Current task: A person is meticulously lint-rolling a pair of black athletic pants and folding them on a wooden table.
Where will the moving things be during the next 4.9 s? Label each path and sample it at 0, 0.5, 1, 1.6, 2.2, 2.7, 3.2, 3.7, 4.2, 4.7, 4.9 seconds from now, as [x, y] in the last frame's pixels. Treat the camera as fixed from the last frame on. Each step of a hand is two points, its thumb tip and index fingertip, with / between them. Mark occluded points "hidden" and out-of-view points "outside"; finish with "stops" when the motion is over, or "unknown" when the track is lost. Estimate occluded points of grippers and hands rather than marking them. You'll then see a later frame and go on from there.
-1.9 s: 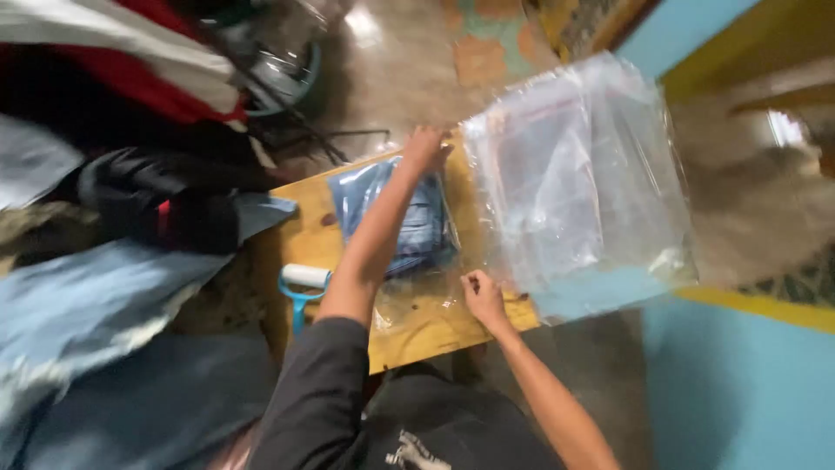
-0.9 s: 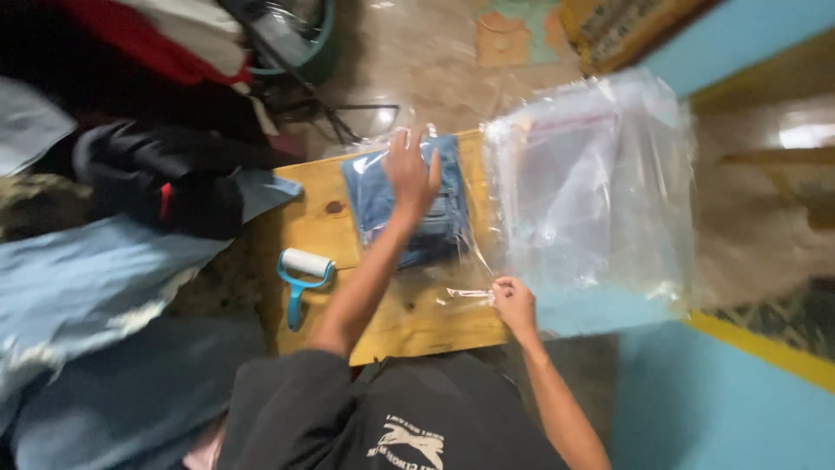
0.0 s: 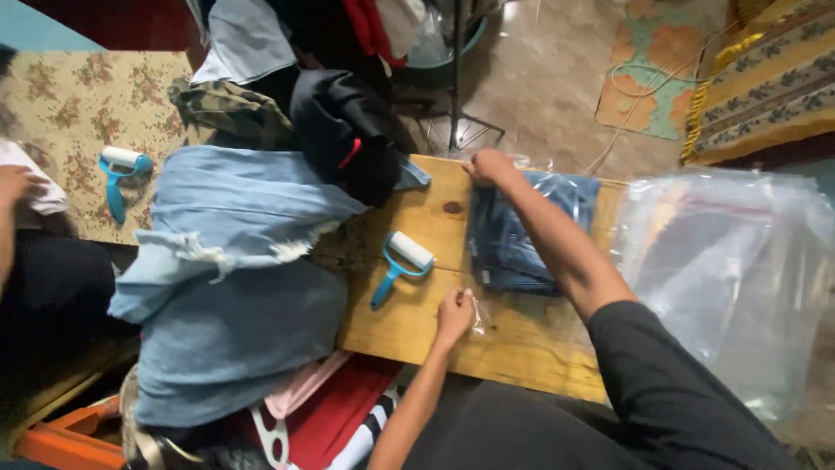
folded blue jeans in a clear plastic bag: [532, 235] [519, 232] [528, 225] [530, 233] [531, 236] [528, 241] [521, 233] [528, 247] stops
left hand: [469, 291]/[468, 292] [454, 298]/[451, 301] [454, 298]/[448, 303] [458, 318]/[435, 287] [526, 222]/[519, 192] [511, 211]/[508, 189] [458, 267]/[455, 275] [453, 266]/[452, 272] [438, 284]/[435, 263] [458, 291]/[453, 286] [457, 291]/[452, 295]
right hand: [465, 165]/[474, 169] [464, 163]/[466, 164] [462, 166]/[463, 166] [525, 219]/[536, 193] [547, 225]/[561, 202] [554, 217]/[567, 196] [566, 298]/[565, 299] [583, 305]/[582, 305] [591, 321]/[602, 305] [599, 321]/[589, 316] [550, 272]/[540, 260]

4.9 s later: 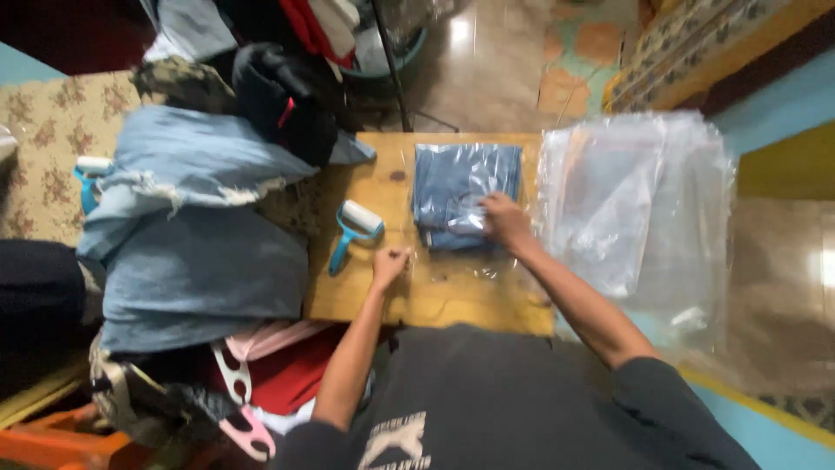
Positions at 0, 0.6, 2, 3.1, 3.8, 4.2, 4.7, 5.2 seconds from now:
left hand: [412, 251]/[408, 256] [404, 244]/[398, 260] [406, 238]/[416, 230] [404, 216]/[406, 225] [419, 223]/[417, 223] [389, 185]/[399, 191] [374, 138]/[387, 149] [354, 148]/[370, 153]
right hand: [487, 215]/[477, 205] [387, 182]/[400, 153] [520, 248]/[505, 226] [514, 213]/[516, 225] [515, 221]/[514, 217] [537, 197]/[536, 196] [550, 123]/[534, 136] [562, 144]/[543, 154]

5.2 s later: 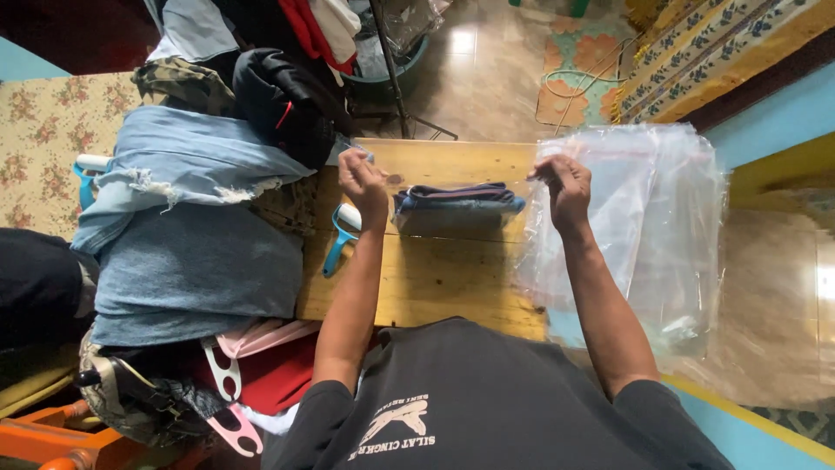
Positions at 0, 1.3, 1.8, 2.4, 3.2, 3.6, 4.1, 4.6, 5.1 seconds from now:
folded blue jeans in a clear plastic bag: [457, 208] [466, 163] [459, 209] [455, 217] [455, 220] [455, 212] [457, 218] stops
left hand: [352, 154]/[368, 159] [377, 150]/[391, 165] [388, 212]/[397, 216] [401, 238]/[402, 244] [400, 242]/[399, 245] [463, 257]/[474, 231] [457, 252]/[456, 225] [456, 253]/[456, 225] [426, 276]/[444, 242]
right hand: [556, 154]/[537, 164] [571, 151]/[549, 166] [522, 204]/[517, 213] [507, 228]/[514, 231] [464, 240]/[464, 216] [466, 239]/[462, 214] [463, 239]/[461, 216] [464, 240]/[463, 216] [480, 278]/[477, 244]

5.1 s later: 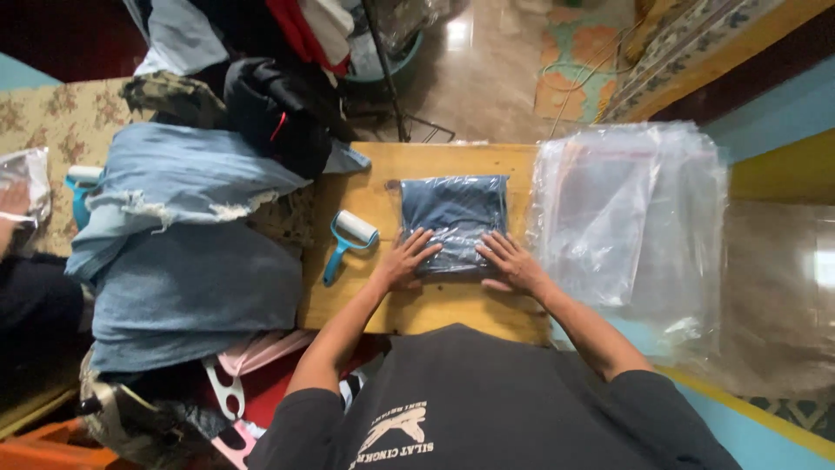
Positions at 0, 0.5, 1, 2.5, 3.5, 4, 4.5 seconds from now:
left hand: [424, 280]/[442, 247] [439, 253]/[443, 243] [421, 223]/[426, 210] [423, 215]/[408, 210] [449, 202]/[429, 171] [466, 220]/[455, 188] [463, 242]/[454, 212]
right hand: [478, 283]/[475, 248] [475, 247]/[476, 239] [493, 213]/[497, 212] [491, 210]/[503, 209] [466, 204]/[481, 176] [467, 223]/[479, 192] [463, 246]/[473, 216]

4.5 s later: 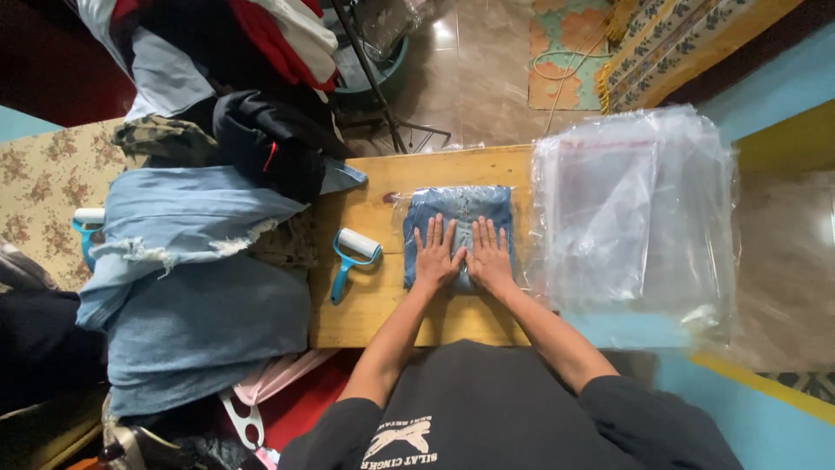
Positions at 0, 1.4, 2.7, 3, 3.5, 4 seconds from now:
folded blue jeans in a clear plastic bag: [459, 238] [471, 217] outside hidden hidden hidden
black athletic shorts with red trim: [270, 146] [270, 146] [270, 146] [270, 146] [270, 146] [264, 124]
left hand: [466, 248]/[454, 219] [436, 209]/[415, 199] outside [462, 40]/[448, 4] [306, 113]/[287, 93] [252, 136]/[212, 123]
right hand: [467, 252]/[473, 221] [483, 212]/[498, 198] outside [402, 42]/[401, 30] [326, 117]/[315, 97] [276, 155]/[288, 155]

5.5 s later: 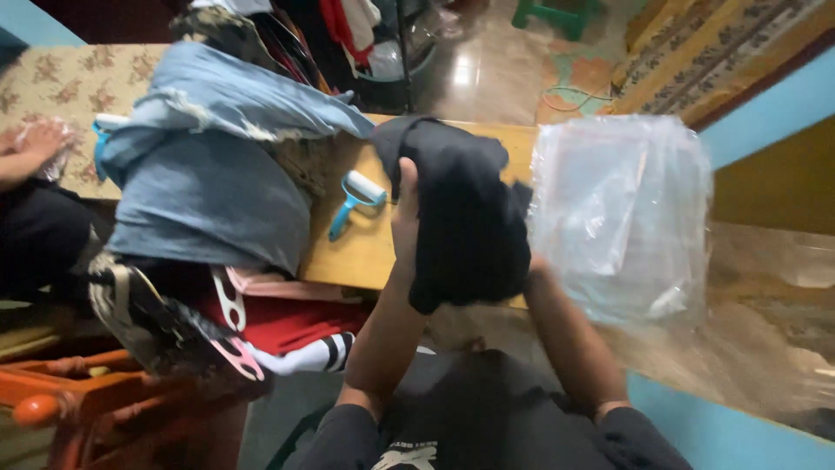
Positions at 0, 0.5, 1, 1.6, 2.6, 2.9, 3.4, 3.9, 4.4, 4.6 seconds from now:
black athletic shorts with red trim: [459, 211] [486, 248] [461, 224] [468, 231] [472, 242] [462, 238] [453, 219] [454, 198] [450, 189] [453, 198]
left hand: [400, 161]/[451, 150] [442, 232]/[472, 224] [468, 206]/[436, 165] [495, 235]/[454, 154] [414, 207]/[416, 202] [348, 198]/[353, 186] [341, 130]/[343, 141] [382, 100]/[372, 114] [398, 135]/[396, 117] [362, 200]/[357, 179]
right hand: [506, 201]/[484, 196] [552, 182]/[513, 173] [498, 201]/[524, 172] [467, 217]/[474, 174] [534, 178]/[522, 202] [578, 166]/[566, 190] [562, 145]/[566, 174] [559, 124]/[554, 136] [461, 161]/[475, 132] [450, 183]/[462, 152]

